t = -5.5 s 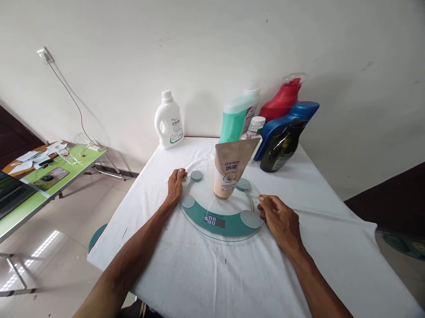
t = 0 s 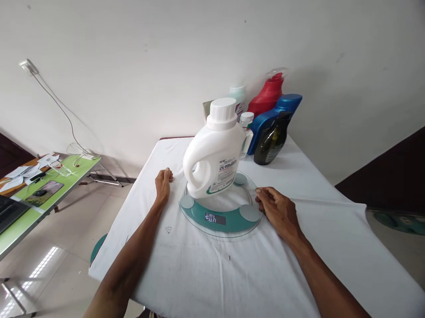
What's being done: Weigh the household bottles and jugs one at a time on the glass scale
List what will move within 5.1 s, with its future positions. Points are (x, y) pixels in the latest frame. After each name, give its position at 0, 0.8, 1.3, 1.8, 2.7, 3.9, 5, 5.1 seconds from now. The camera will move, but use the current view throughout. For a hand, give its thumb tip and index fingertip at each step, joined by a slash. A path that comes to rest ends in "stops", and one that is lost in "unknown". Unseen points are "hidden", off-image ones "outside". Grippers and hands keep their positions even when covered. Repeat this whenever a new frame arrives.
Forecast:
left hand: (167, 164)/(171, 172) (177, 170)/(177, 176) (179, 174)/(179, 177) (177, 170)/(178, 178) (176, 170)/(178, 175) (180, 173)/(179, 178) (180, 163)/(185, 162) (196, 160)/(196, 166)

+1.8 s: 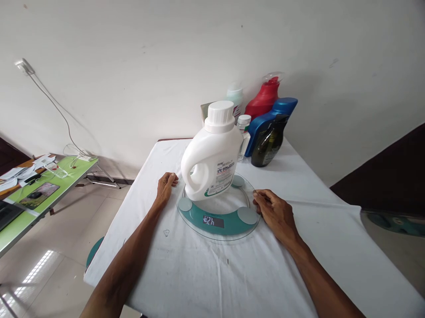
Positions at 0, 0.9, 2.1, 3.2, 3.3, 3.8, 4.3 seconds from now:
white detergent jug: (212, 156) (212, 156) (212, 156) (212, 156) (212, 158) (218, 151) (300, 147)
left hand: (175, 172)/(176, 181) (174, 172)/(176, 177) (178, 175)/(177, 180) (177, 166)/(183, 165) (193, 163)/(193, 169) (214, 144)/(195, 159) (305, 132)/(273, 151)
right hand: (253, 193)/(252, 196) (253, 193)/(252, 196) (253, 193)/(252, 196) (254, 191)/(252, 197) (255, 190)/(253, 197) (276, 190)/(273, 202) (273, 215)/(264, 226)

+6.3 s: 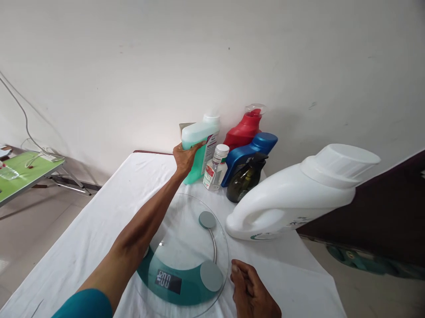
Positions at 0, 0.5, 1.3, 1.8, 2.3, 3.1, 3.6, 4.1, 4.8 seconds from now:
translucent jug of green liquid: (199, 151) (171, 150) (177, 205) (178, 200) (183, 194) stops
left hand: (206, 141)/(194, 150) (169, 149)/(149, 163) (155, 236)/(130, 238) (156, 227)/(136, 226) (103, 190)/(129, 202) (131, 195)/(137, 209) (131, 196)/(137, 209) (132, 197)/(137, 210) (134, 198)/(136, 211)
right hand: (235, 265)/(229, 265) (234, 265)/(228, 265) (228, 272)/(227, 274) (227, 273)/(226, 273) unknown

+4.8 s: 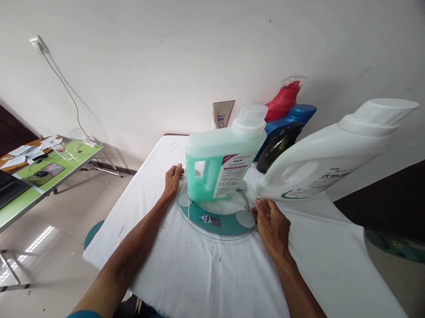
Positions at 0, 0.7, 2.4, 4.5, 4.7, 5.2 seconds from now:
beige squeeze tube: (222, 117) (222, 117) (222, 117) (221, 121) (217, 122) (211, 147)
translucent jug of green liquid: (222, 160) (222, 160) (227, 161) (172, 123) stops
left hand: (181, 163)/(180, 175) (183, 165)/(181, 175) (220, 160)/(210, 159) (232, 133)/(223, 130) (227, 135)/(220, 133) (226, 165)/(217, 161)

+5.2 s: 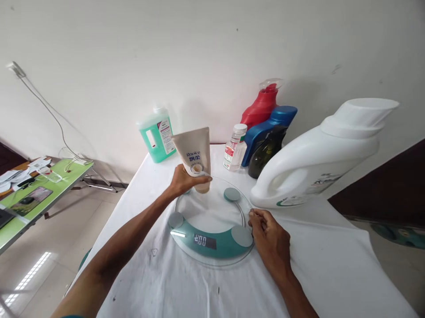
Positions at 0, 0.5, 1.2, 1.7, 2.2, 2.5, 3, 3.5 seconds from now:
beige squeeze tube: (195, 159) (205, 174) stops
left hand: (212, 179)/(203, 174) (217, 200)/(206, 187) (166, 183)/(174, 187) stops

